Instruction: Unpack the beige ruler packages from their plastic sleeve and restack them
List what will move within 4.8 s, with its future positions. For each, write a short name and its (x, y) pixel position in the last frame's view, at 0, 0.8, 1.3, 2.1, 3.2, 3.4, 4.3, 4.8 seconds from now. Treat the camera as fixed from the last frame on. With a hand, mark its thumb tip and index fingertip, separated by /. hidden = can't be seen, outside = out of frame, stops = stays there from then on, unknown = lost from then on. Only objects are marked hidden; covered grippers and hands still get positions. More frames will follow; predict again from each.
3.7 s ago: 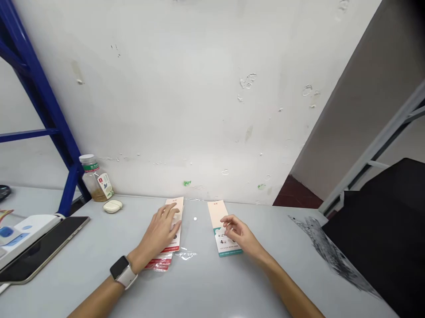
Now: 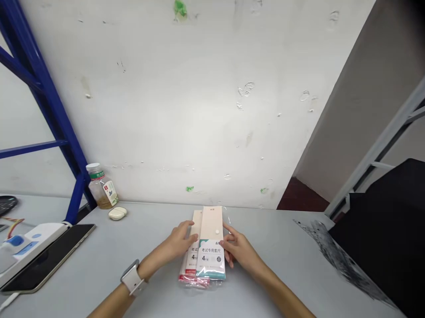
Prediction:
beige ruler card with teal label: (212, 242) (208, 236) (206, 233) stops
clear plastic sleeve: (214, 245) (209, 238) (207, 236) (206, 234) stops
right hand: (219, 241)/(218, 223) (227, 233)/(225, 224) (232, 223)/(228, 217) (227, 211)/(222, 210) (223, 237)/(225, 218) unknown

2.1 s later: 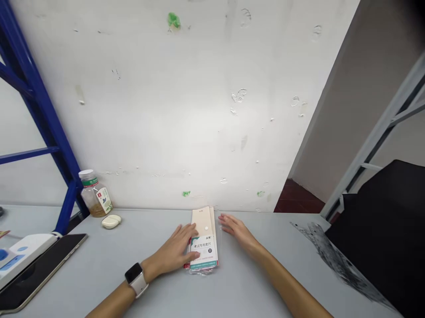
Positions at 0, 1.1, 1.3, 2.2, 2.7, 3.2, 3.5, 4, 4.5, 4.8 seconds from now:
left hand: (201, 255)/(201, 237) (183, 237)/(183, 220) unknown
right hand: (225, 216)/(220, 214) (221, 242)/(223, 223) unknown

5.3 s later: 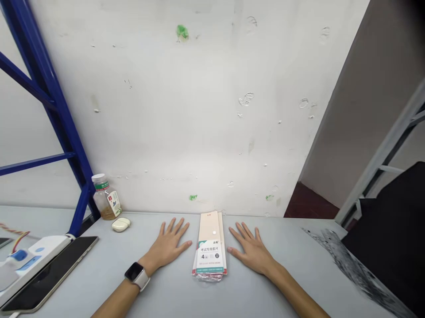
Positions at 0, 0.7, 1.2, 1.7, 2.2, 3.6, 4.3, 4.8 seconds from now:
beige ruler card with teal label: (210, 241) (210, 242) (210, 236) (217, 241) hidden (257, 277) hidden hidden
beige ruler card with red label: hidden hidden hidden hidden (214, 243) (239, 242) (241, 245) (239, 233)
clear plastic sleeve: (211, 244) (211, 244) (211, 240) (195, 246) (179, 249) (175, 251) hidden hidden
clear plastic sleeve: hidden hidden hidden hidden (214, 246) (178, 246) (178, 249) (178, 252)
left hand: (191, 243)/(190, 224) (203, 251)/(203, 231) (201, 233)/(201, 239) (190, 235)/(192, 219) (185, 234)/(187, 233) (180, 229)/(180, 230) (183, 234)/(185, 232) (203, 253)/(205, 250)
right hand: (229, 248)/(230, 228) (224, 245)/(220, 240) (222, 241)/(221, 249) (226, 236)/(233, 248) unknown

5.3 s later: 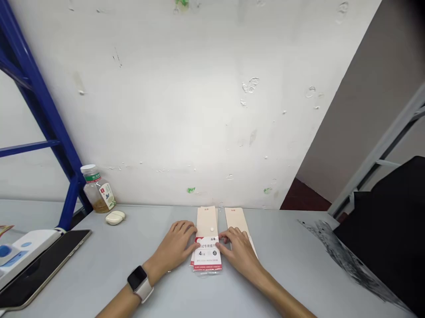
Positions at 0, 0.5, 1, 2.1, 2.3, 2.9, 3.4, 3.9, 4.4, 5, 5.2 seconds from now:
beige ruler card with red label: (207, 237) (208, 235) (212, 237) (241, 237) (239, 237) (240, 225) stops
clear plastic sleeve: (208, 240) (210, 238) (205, 240) (176, 238) (176, 239) (180, 255) stops
left hand: (199, 243)/(200, 236) (198, 230)/(200, 234) (198, 228)/(195, 231) (167, 221)/(171, 222) (172, 220)/(174, 221) (188, 229)/(190, 225) (202, 249)/(204, 242) (202, 249)/(205, 240) (206, 257)/(206, 235) (201, 233)/(201, 221) (198, 230)/(198, 218)
right hand: (220, 242)/(219, 244) (221, 236)/(222, 244) (220, 238)/(226, 244) (247, 231)/(258, 240) (247, 232)/(255, 242) (221, 246)/(218, 240) (222, 243)/(217, 238) (223, 245)/(217, 239) (221, 241)/(219, 241) (221, 236)/(221, 240) (223, 233)/(223, 237)

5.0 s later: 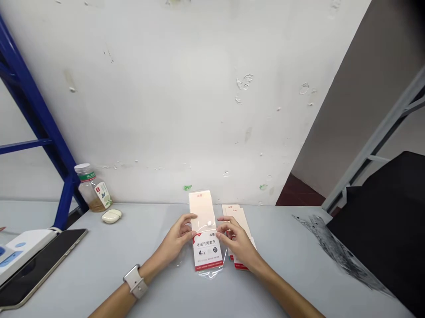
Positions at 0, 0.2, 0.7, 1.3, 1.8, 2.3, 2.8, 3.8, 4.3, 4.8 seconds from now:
beige ruler card with red label: (205, 231) (206, 229) (231, 231) (238, 233) (234, 231) (233, 230) (230, 231) (223, 233) (221, 230) (219, 230)
clear plastic sleeve: (207, 235) (204, 233) (174, 236) (176, 240) (179, 239) (183, 240) (181, 242) (193, 237) stops
left hand: (197, 230)/(197, 218) (194, 227)/(194, 215) (170, 217)/(172, 216) (177, 222)/(180, 217) (182, 219)/(184, 219) (186, 223)/(188, 221) (180, 228)/(180, 216) (180, 239)/(185, 223) (180, 231)/(185, 223) (181, 230)/(186, 221)
right hand: (217, 232)/(217, 236) (219, 229)/(219, 233) (241, 230)/(241, 221) (248, 234)/(248, 224) (243, 267)/(234, 234) (228, 261)/(226, 227) (223, 241)/(221, 227) (233, 232)/(233, 215) (230, 265)/(225, 224) (221, 257)/(220, 227)

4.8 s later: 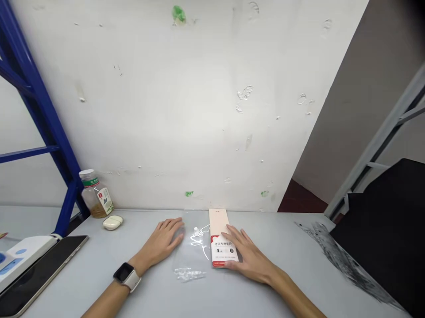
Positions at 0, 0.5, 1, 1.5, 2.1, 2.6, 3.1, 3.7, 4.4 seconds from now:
left hand: (184, 236)/(188, 228) (190, 243)/(189, 223) stops
right hand: (225, 266)/(223, 234) (228, 253)/(226, 230) stops

